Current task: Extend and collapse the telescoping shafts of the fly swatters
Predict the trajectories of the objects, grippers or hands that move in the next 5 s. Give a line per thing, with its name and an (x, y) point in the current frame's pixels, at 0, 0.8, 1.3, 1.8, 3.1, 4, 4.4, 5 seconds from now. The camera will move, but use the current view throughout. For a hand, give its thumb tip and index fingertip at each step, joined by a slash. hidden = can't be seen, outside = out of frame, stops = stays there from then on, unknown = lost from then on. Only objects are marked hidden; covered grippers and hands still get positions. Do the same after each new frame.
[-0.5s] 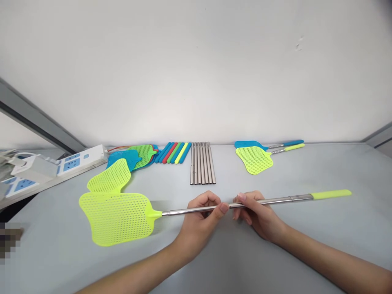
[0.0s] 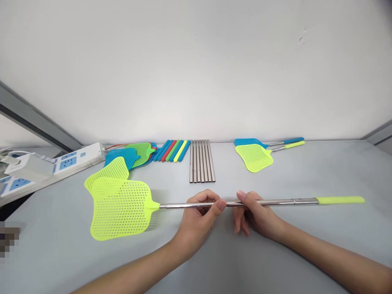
lime-green telescoping fly swatter: (225, 204) (231, 221) (232, 227) (235, 214) (243, 204) (247, 221) (250, 228) (246, 210)
left hand: (224, 202)/(219, 211) (219, 211)/(225, 257) (224, 216)/(221, 267) (223, 206)/(230, 256) (212, 201)/(216, 232) (215, 212)/(217, 252) (219, 216)/(218, 258) (219, 202)/(217, 235)
right hand: (237, 192)/(236, 232) (237, 207)/(240, 260) (239, 210)/(241, 279) (232, 200)/(240, 251) (242, 190)/(250, 230) (242, 206)/(256, 253) (237, 211)/(253, 262) (235, 198)/(254, 237)

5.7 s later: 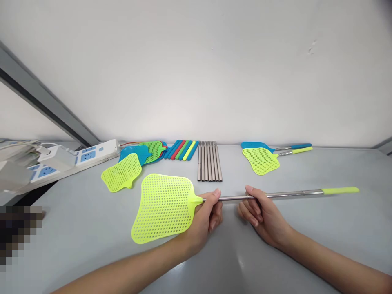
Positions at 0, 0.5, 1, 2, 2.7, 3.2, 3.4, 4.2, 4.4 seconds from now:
lime-green telescoping fly swatter: (250, 197) (251, 199) (253, 200) (256, 204) (256, 207) (256, 204) (258, 201) stops
left hand: (213, 190)/(215, 216) (198, 186)/(210, 207) (197, 186)/(208, 202) (207, 192)/(219, 216) (208, 194)/(219, 221) (209, 192)/(221, 219) (212, 192)/(223, 217) (221, 196)/(227, 218) (259, 242)/(260, 270)
right hand: (247, 187)/(263, 214) (250, 189)/(264, 218) (262, 186)/(270, 218) (258, 193)/(269, 222) (255, 194)/(263, 230) (253, 192)/(260, 227) (256, 189)/(260, 220) (249, 189)/(258, 218) (248, 190)/(258, 217)

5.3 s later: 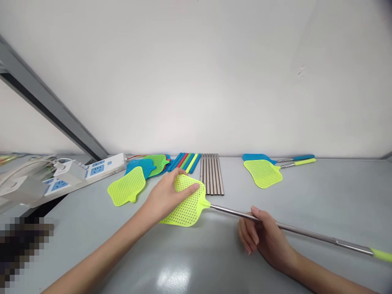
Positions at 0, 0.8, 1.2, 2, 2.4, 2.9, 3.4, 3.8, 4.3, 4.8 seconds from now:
left hand: (197, 183)/(187, 178) (199, 187)/(189, 186) (199, 190)/(190, 190) (191, 189)/(189, 188) stops
right hand: (252, 209)/(260, 246) (252, 212)/(260, 254) (250, 208)/(258, 249) (251, 203)/(255, 244) stops

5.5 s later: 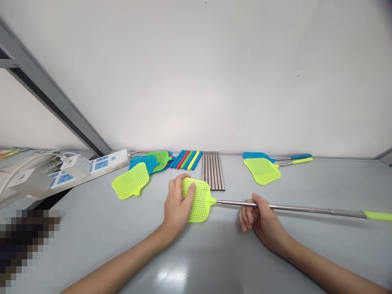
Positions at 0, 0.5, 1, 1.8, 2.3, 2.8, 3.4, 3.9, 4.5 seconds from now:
lime-green telescoping fly swatter: (261, 206) (261, 204) (260, 203) (261, 202) (250, 198) (252, 195) (247, 202) (248, 206) (247, 215)
left hand: (192, 184)/(191, 178) (200, 189)/(194, 173) (215, 204)/(219, 190) (215, 210)/(218, 209) (218, 213)/(212, 220) (215, 209)/(210, 222) (218, 213)/(209, 225) (214, 215)/(205, 227) (219, 220)/(212, 238)
right hand: (251, 194)/(254, 223) (251, 192)/(256, 220) (251, 193)/(256, 220) (265, 182)/(272, 206) (272, 180)/(279, 180) (276, 173)/(287, 185) (272, 179)/(283, 191) (266, 185)/(278, 198) (261, 193)/(272, 207)

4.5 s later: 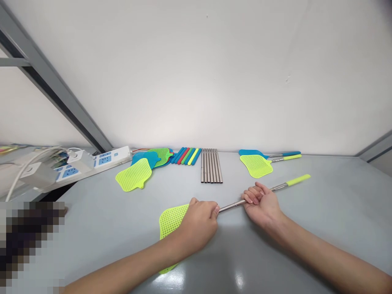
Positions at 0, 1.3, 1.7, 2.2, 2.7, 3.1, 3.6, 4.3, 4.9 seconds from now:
lime-green telescoping fly swatter: (241, 203) (245, 195) (245, 195) (245, 194) (245, 196) (245, 196) (245, 200) (242, 202) (242, 202)
left hand: (217, 207)/(211, 222) (222, 207)/(216, 220) (224, 221)/(219, 221) (224, 213)/(217, 221) (223, 211)/(217, 220) stops
right hand: (254, 185)/(264, 196) (265, 178)/(271, 177) (266, 175)/(274, 175) (267, 173)/(274, 174) (266, 173)/(275, 176) (267, 174)/(276, 183) (263, 180)/(272, 191) (260, 184)/(269, 195) (260, 182)/(268, 193)

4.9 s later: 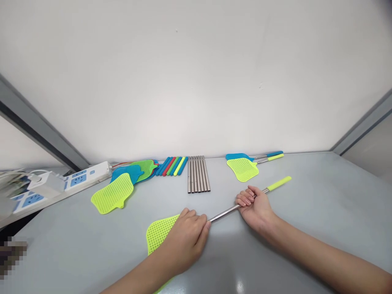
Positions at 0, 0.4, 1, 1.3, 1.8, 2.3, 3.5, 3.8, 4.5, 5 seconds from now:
left hand: (209, 224)/(203, 238) (209, 225)/(203, 237) (210, 224)/(203, 236) (209, 224)/(203, 236) (212, 227)/(205, 231) (212, 226)/(204, 232) (212, 225)/(204, 232) (212, 225)/(205, 233) (210, 222)/(202, 231) (205, 216)/(196, 227)
right hand: (247, 188)/(255, 198) (247, 187)/(254, 197) (246, 187)/(253, 196) (246, 188)/(253, 196) (246, 188)/(253, 195) (245, 189)/(253, 195) (244, 190)/(253, 195) (244, 190)/(253, 195) (244, 189)/(252, 193) (248, 186)/(251, 186)

